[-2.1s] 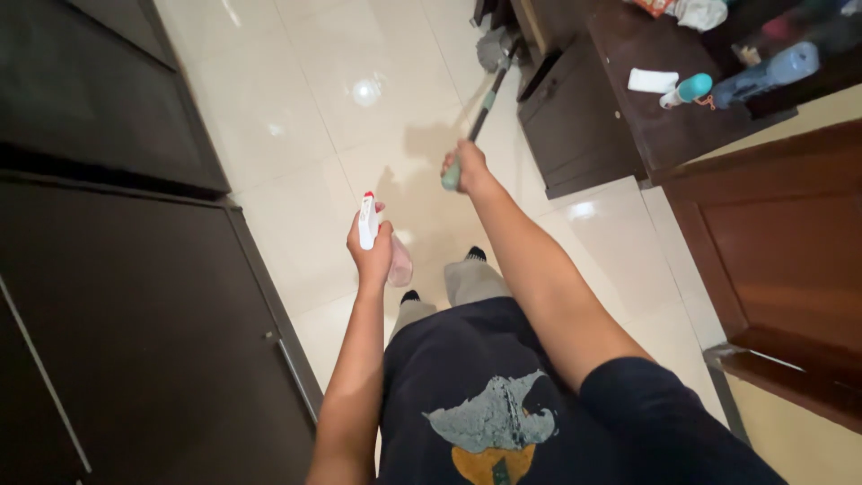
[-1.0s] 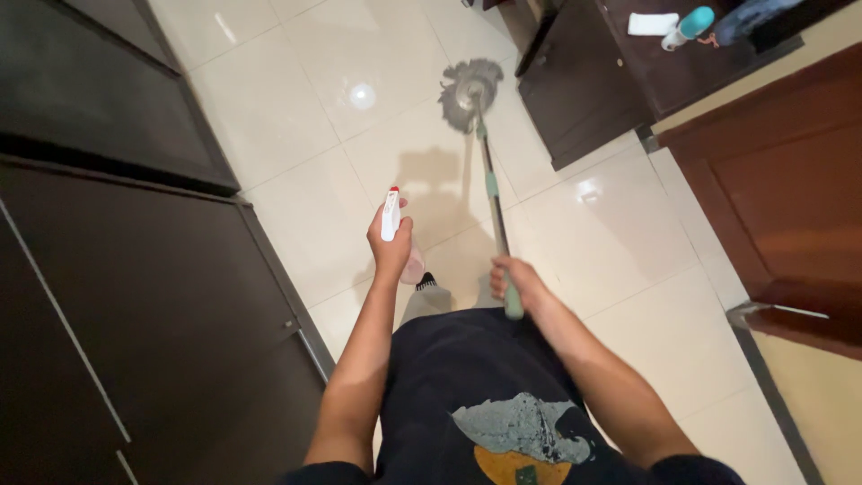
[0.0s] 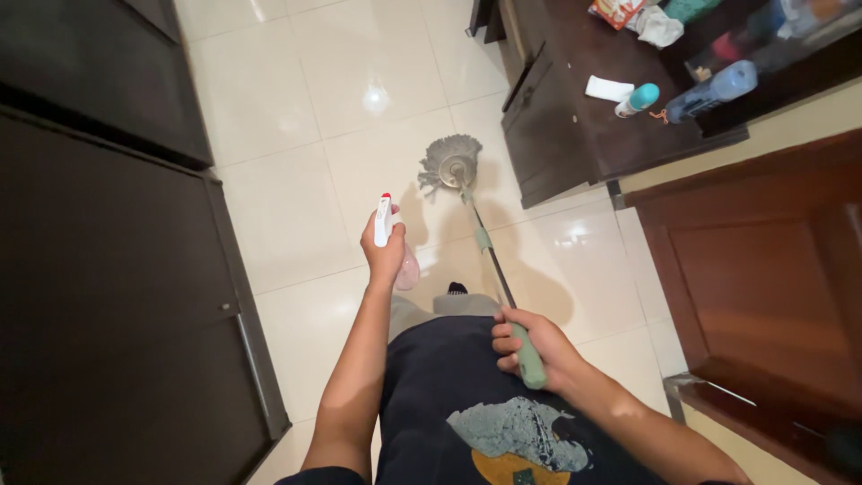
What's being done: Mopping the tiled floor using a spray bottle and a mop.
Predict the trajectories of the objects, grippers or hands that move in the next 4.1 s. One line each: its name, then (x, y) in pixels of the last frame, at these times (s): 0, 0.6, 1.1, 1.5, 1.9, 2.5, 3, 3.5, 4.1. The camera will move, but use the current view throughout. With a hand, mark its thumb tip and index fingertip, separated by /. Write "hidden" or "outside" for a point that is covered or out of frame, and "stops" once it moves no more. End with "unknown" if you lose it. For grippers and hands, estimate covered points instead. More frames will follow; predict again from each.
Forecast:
pink spray bottle with white trigger head: (393, 242) (407, 228) (395, 239) (391, 242) (390, 244) (384, 198) (412, 207) (412, 224) (339, 271)
gray spin mop with green and metal handle: (482, 238) (491, 152) (495, 119) (499, 190) (495, 174) (477, 92) (499, 151) (481, 175) (428, 151)
left hand: (398, 226)/(395, 208) (412, 211)/(408, 194) (397, 222)/(391, 206) (394, 224)/(387, 207) (395, 226)/(389, 211) (387, 183)/(380, 167) (415, 193)/(410, 178) (416, 208)/(410, 191) (340, 255)/(330, 238)
right hand: (505, 308)/(503, 319) (497, 219)/(500, 227) (495, 185)/(497, 189) (516, 264)/(521, 267) (509, 262)/(511, 254) (488, 151)/(493, 159) (518, 242)/(524, 244) (510, 270)/(514, 274) (451, 225)/(456, 226)

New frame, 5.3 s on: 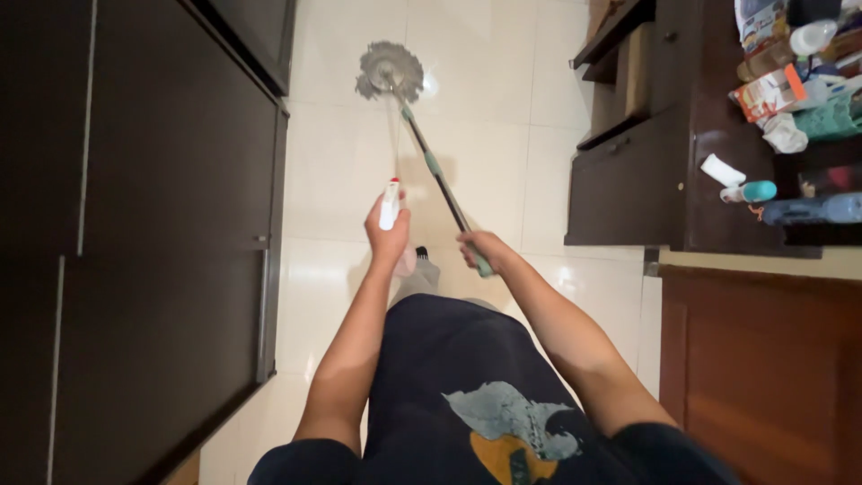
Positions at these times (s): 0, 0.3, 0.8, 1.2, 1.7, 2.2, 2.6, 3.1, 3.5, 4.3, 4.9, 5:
pink spray bottle with white trigger head: (395, 225) (371, 228) (365, 231) (369, 228) (348, 229) (367, 217) (365, 219) (339, 222) (351, 233) (345, 257) (349, 262) (353, 261)
gray spin mop with green and metal handle: (432, 163) (423, 155) (416, 191) (416, 171) (409, 129) (428, 200) (416, 154) (405, 145) (415, 215) (395, 149) (401, 208) (406, 228)
left hand: (402, 211)/(397, 189) (376, 212)/(373, 194) (372, 215)/(369, 199) (376, 214)/(374, 197) (354, 214)/(349, 193) (375, 201)/(369, 182) (372, 203)/(369, 185) (344, 208)/(340, 189) (358, 218)/(356, 201) (351, 241)/(348, 222) (357, 248)/(357, 230) (362, 247)/(363, 228)
right hand: (459, 237)/(462, 240) (428, 243)/(431, 244) (428, 297)/(433, 290) (434, 259)/(436, 260) (415, 199)/(417, 208) (441, 298)/(446, 298) (428, 242)/(429, 246) (404, 231)/(408, 235) (424, 326)/(429, 321) (415, 220)/(420, 223) (424, 307)/(426, 301) (438, 336)/(436, 321)

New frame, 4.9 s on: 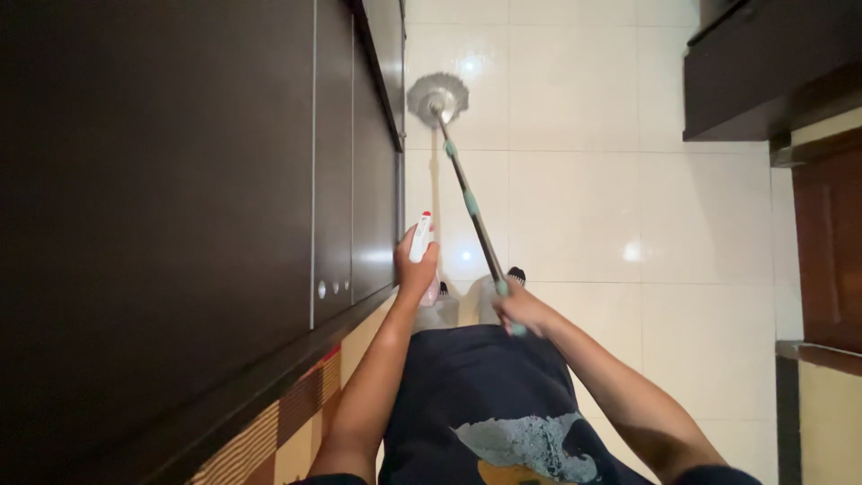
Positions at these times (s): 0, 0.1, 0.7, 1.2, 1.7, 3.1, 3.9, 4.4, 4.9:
pink spray bottle with white trigger head: (423, 257) (428, 257) (433, 247) (415, 242) (415, 242) (432, 244) (450, 241) (440, 244) (496, 245)
gray spin mop with green and metal handle: (470, 202) (477, 223) (461, 173) (437, 89) (504, 197) (511, 155) (528, 147) (539, 118) (559, 254)
left hand: (430, 244)/(430, 226) (436, 243)/(437, 224) (443, 235)/(444, 217) (425, 230)/(422, 209) (424, 230)/(424, 212) (442, 230)/(437, 208) (460, 228)/(461, 212) (450, 231)/(448, 212) (509, 233)/(511, 216)
right hand: (495, 303)/(496, 296) (512, 332)/(509, 317) (481, 258)/(483, 261) (441, 140)/(447, 147) (540, 289)/(540, 295) (520, 241)/(521, 253) (522, 216)/(519, 225) (545, 186)/(542, 195) (583, 357)/(575, 362)

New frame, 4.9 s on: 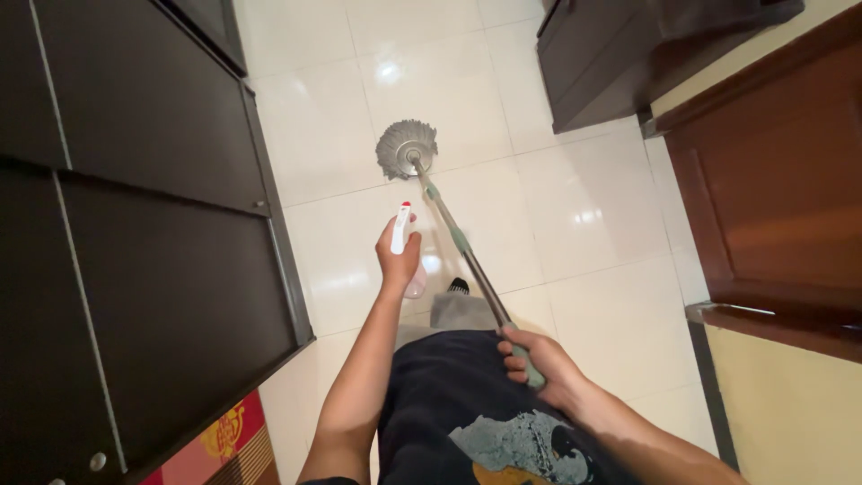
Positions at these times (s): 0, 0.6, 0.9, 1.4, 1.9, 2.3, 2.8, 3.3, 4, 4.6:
pink spray bottle with white trigger head: (405, 249) (367, 247) (357, 261) (400, 271) (394, 272) (370, 279) (426, 260) (436, 260) (395, 281) (444, 272)
gray spin mop with green and metal handle: (459, 240) (400, 125) (415, 132) (475, 229) (460, 173) (444, 103) (510, 230) (499, 173) (487, 140) (531, 250)
left hand: (414, 234)/(411, 217) (373, 232)/(368, 213) (363, 246)/(357, 229) (409, 258)/(407, 241) (403, 257)/(399, 240) (378, 265)/(372, 247) (436, 247)/(433, 229) (446, 246)/(444, 229) (402, 267)/(397, 249) (455, 261)/(454, 243)
right hand: (507, 327)/(503, 334) (426, 180)/(427, 189) (446, 187)/(447, 196) (502, 315)/(499, 325) (471, 240)/(466, 248) (457, 150)/(457, 161) (549, 324)/(543, 330) (521, 242)/(521, 252) (522, 208)/(510, 220) (560, 348)/(553, 354)

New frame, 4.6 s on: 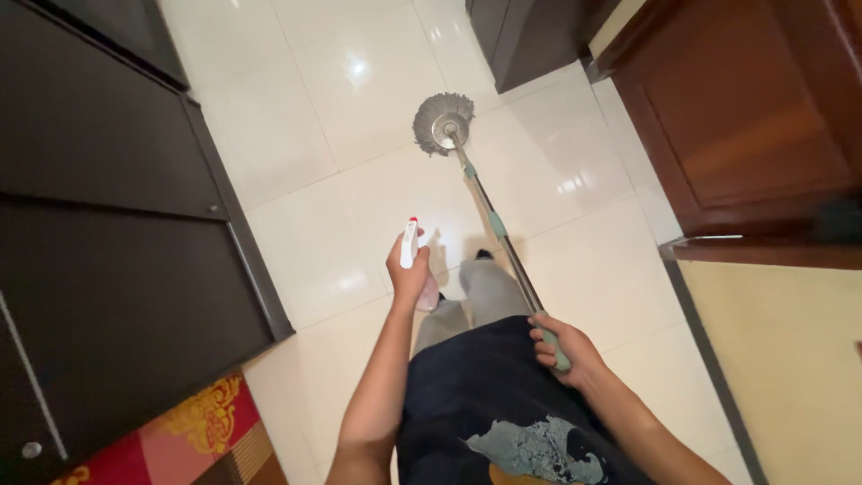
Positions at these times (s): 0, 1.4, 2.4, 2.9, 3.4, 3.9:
pink spray bottle with white trigger head: (415, 263) (437, 234) (413, 251) (437, 229) (440, 237) (423, 225)
gray spin mop with green and metal handle: (497, 225) (517, 199) (453, 36) (502, 153) (519, 192) (484, 69)
left hand: (423, 249)/(419, 232) (446, 219)/(441, 203) (419, 237)/(411, 223) (445, 216)/(442, 200) (450, 223)/(448, 207) (431, 212)/(426, 195)
right hand: (540, 316)/(534, 324) (559, 288)/(549, 294) (464, 74)/(464, 88) (527, 231)/(524, 244) (563, 276)/(554, 281) (500, 122)/(503, 134)

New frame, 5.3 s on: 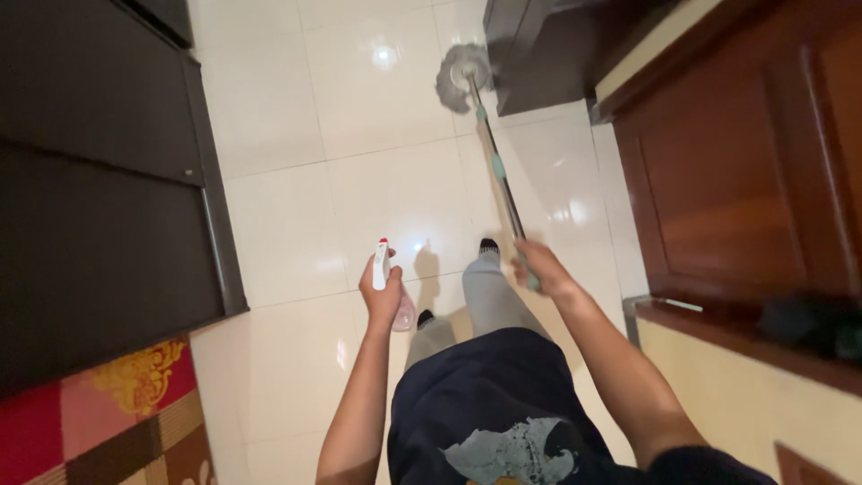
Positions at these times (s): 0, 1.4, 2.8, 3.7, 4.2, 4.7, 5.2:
pink spray bottle with white trigger head: (388, 284) (398, 260) (389, 253) (420, 248) (393, 269) (397, 285) (424, 259)
gray spin mop with green and metal handle: (497, 167) (508, 218) (460, 99) (505, 198) (500, 40) (508, 122) (515, 243)
left hand: (396, 270)/(392, 253) (404, 244)/(397, 227) (395, 236)/(388, 221) (430, 233)/(425, 215) (400, 253)/(395, 236) (402, 270)/(395, 252) (432, 246)/(430, 228)
right hand: (518, 238)/(518, 249) (557, 305)/(547, 319) (478, 161)/(479, 175) (537, 285)/(528, 291) (518, 91)/(516, 104) (532, 197)/(522, 210) (543, 335)/(528, 348)

